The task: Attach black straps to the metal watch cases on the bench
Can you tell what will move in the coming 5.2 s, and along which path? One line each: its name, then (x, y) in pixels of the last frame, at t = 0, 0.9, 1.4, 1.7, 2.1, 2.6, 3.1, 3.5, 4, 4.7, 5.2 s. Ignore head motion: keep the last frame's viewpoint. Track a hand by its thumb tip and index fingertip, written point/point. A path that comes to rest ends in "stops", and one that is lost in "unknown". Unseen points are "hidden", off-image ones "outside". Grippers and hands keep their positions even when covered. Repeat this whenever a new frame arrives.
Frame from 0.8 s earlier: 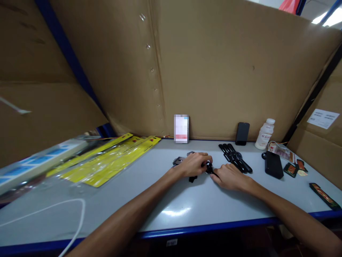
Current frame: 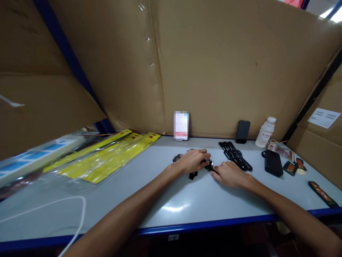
left hand: (207, 162)/(206, 163) (205, 161)/(207, 163) (209, 162)/(207, 163) (207, 160)/(211, 159) (207, 162)/(206, 164) (208, 162)/(207, 163) (207, 160)/(208, 161) (205, 165)/(206, 165) (209, 162)/(205, 163) (208, 160)/(211, 157) (207, 155)/(205, 160)

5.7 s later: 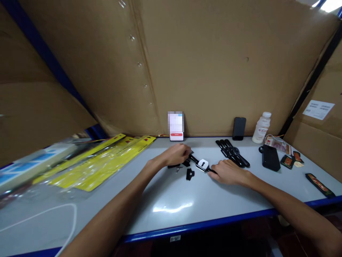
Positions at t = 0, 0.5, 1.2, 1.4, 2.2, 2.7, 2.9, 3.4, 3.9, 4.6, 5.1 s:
square watch with black strap: (203, 165) (204, 168) (225, 144) (239, 140) (233, 155) hidden hidden hidden hidden hidden hidden
square watch with black strap: hidden hidden hidden hidden (217, 157) (215, 158) (213, 161) (207, 167) (207, 166) (207, 164) (209, 163)
bunch of black-strapped watches: (232, 153) (232, 153) (232, 153) (232, 153) (225, 155) (222, 152) stops
left hand: (186, 156)/(186, 158) (205, 158)/(203, 161) (205, 158)/(201, 160) (202, 160)/(201, 162) (203, 160)/(204, 163) (203, 159)/(203, 162) (205, 152)/(204, 156) (207, 158)/(208, 160) (207, 160)/(209, 163) (199, 154)/(203, 156) (199, 154)/(204, 156)
right hand: (210, 172)/(216, 175) (210, 172)/(213, 170) (230, 149)/(232, 148) (244, 146)/(245, 146) (234, 157)/(236, 158) (217, 163)/(222, 162) (217, 167)/(221, 167) (218, 169)/(219, 170) (216, 170)/(216, 169) (208, 169)/(213, 165) (211, 167)/(214, 164)

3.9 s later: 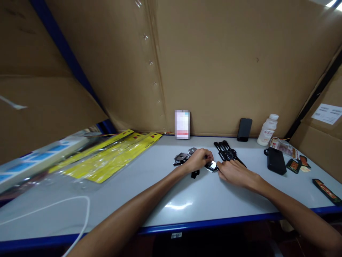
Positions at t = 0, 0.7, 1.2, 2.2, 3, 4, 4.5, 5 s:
left hand: (211, 160)/(213, 163) (204, 153)/(208, 156) (203, 153)/(208, 156) (210, 159)/(213, 159) (206, 158)/(210, 161) (212, 161)/(213, 161) (211, 161)/(211, 163) (207, 152)/(210, 149)
right hand: (221, 170)/(220, 169) (212, 168)/(217, 165) (216, 167)/(219, 163) (214, 168)/(216, 163) (211, 168)/(211, 159) (221, 171)/(224, 168) (219, 171)/(219, 168) (219, 171)/(220, 169)

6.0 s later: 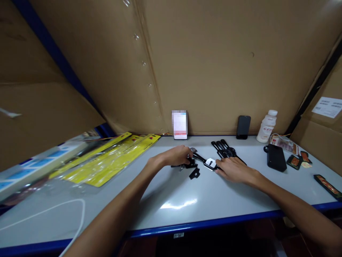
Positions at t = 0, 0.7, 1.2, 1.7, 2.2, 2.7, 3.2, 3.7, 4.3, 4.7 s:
left hand: (187, 163)/(188, 165) (208, 158)/(213, 159) (197, 144)/(201, 145) (186, 153)/(185, 153) (184, 150)/(184, 153) (210, 159)/(210, 161) (210, 160)/(211, 161) (211, 159)/(211, 161) (210, 161)/(210, 161) (210, 159)/(214, 157)

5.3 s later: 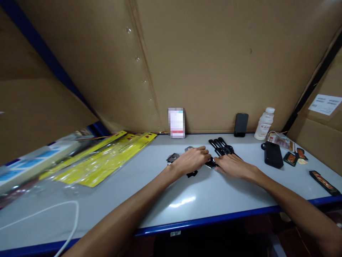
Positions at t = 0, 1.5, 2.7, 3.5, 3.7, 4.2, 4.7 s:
left hand: (208, 159)/(208, 163) (206, 157)/(210, 156) (207, 156)/(210, 160) (208, 157)/(213, 161) (206, 158)/(215, 158) (202, 155)/(211, 157) (202, 156)/(212, 161)

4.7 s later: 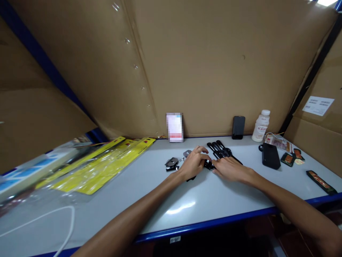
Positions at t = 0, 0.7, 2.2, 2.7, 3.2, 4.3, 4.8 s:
left hand: (200, 160)/(210, 164) (200, 159)/(210, 163) (199, 159)/(207, 162) (197, 159)/(205, 159) (198, 160)/(204, 164) (207, 162)/(208, 162) (207, 161)/(210, 162)

